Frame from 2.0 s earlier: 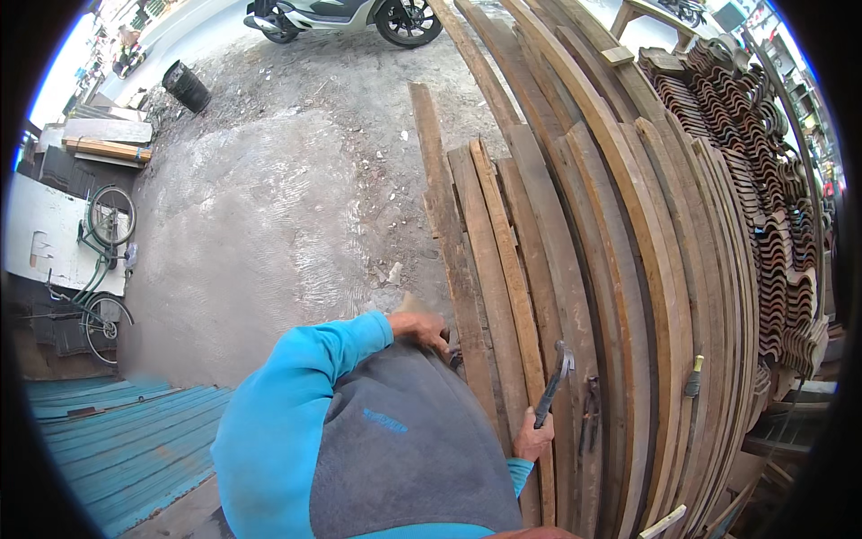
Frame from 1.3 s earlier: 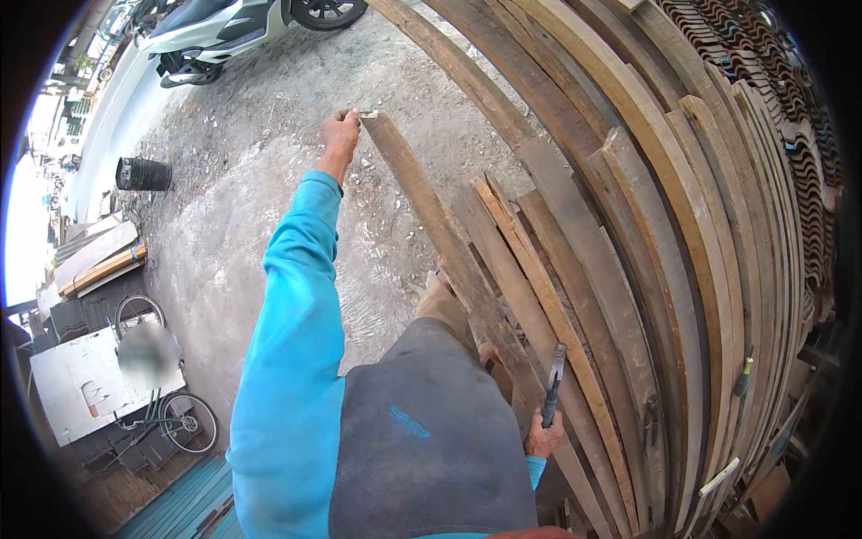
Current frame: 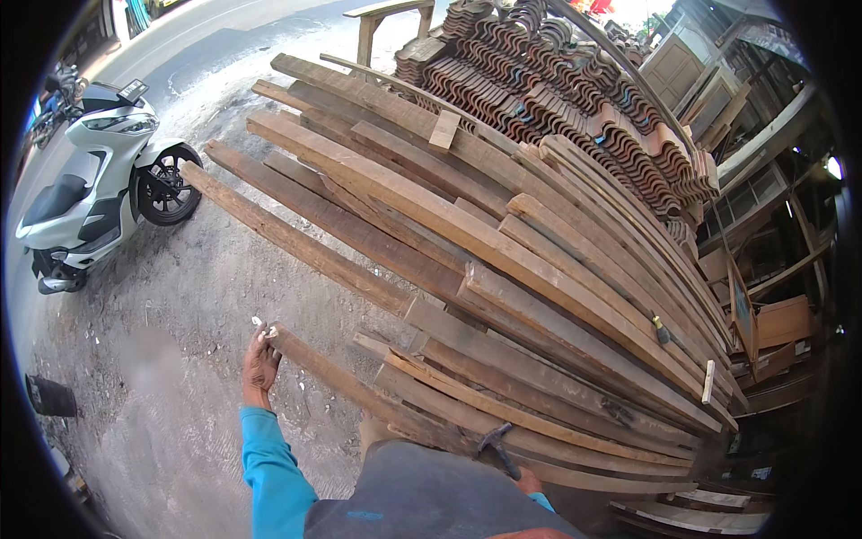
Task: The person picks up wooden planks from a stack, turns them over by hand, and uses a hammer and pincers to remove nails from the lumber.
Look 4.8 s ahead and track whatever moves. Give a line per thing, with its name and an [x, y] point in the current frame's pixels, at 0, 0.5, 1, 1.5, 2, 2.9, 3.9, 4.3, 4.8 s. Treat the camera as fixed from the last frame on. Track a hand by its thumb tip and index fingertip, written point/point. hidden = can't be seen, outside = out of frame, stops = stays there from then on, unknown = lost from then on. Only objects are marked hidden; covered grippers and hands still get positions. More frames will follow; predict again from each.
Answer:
claw hammer with dark handle: [502, 453] [500, 452] [499, 452] [501, 454] [509, 457] [491, 457] [559, 432] [520, 417] [395, 381]
long brown wooden plank: [397, 415] [392, 416] [394, 416] [395, 414] [411, 424] [431, 443] [424, 437] [416, 422] [403, 405]
left hand: [260, 338]/[265, 322] [256, 336]/[268, 326] [260, 342]/[269, 330] [279, 341]/[280, 333] [281, 344]/[288, 339] [260, 324]/[270, 311] [240, 343]/[257, 333] [248, 337]/[260, 332] [263, 324]/[273, 327]
right hand: [504, 475]/[510, 473] [501, 475]/[509, 473] [502, 476]/[509, 473] [503, 476]/[510, 473] [508, 477]/[517, 475] [495, 474]/[506, 471] [547, 451]/[547, 452] [528, 422]/[515, 404] [379, 399]/[379, 370]

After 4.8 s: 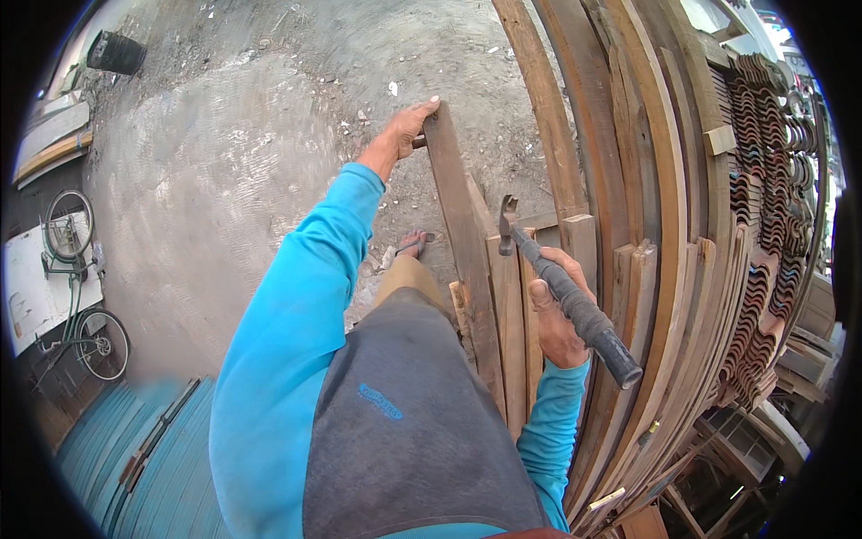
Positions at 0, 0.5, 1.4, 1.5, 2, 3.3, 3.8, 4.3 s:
claw hammer with dark handle: [555, 279] [522, 162] [423, 70] [423, 77] [458, 93] [495, 198] [566, 393] [540, 495]
long brown wooden plank: [474, 276] [483, 281] [495, 276] [495, 278] [472, 281] [464, 271] [466, 307] [483, 381]
left hand: [435, 97]/[435, 108] [421, 100]/[451, 114] [425, 100]/[449, 124] [423, 98]/[444, 126] [422, 111]/[427, 105] [428, 129]/[446, 119] [469, 265]/[483, 267] [491, 416]/[497, 410]
right hand: [530, 281]/[544, 252] [521, 123]/[523, 134] [388, 29]/[412, 38] [383, 2]/[408, 27] [446, 66]/[464, 91] [497, 216]/[493, 222] [589, 402]/[574, 402] [551, 498]/[544, 491]

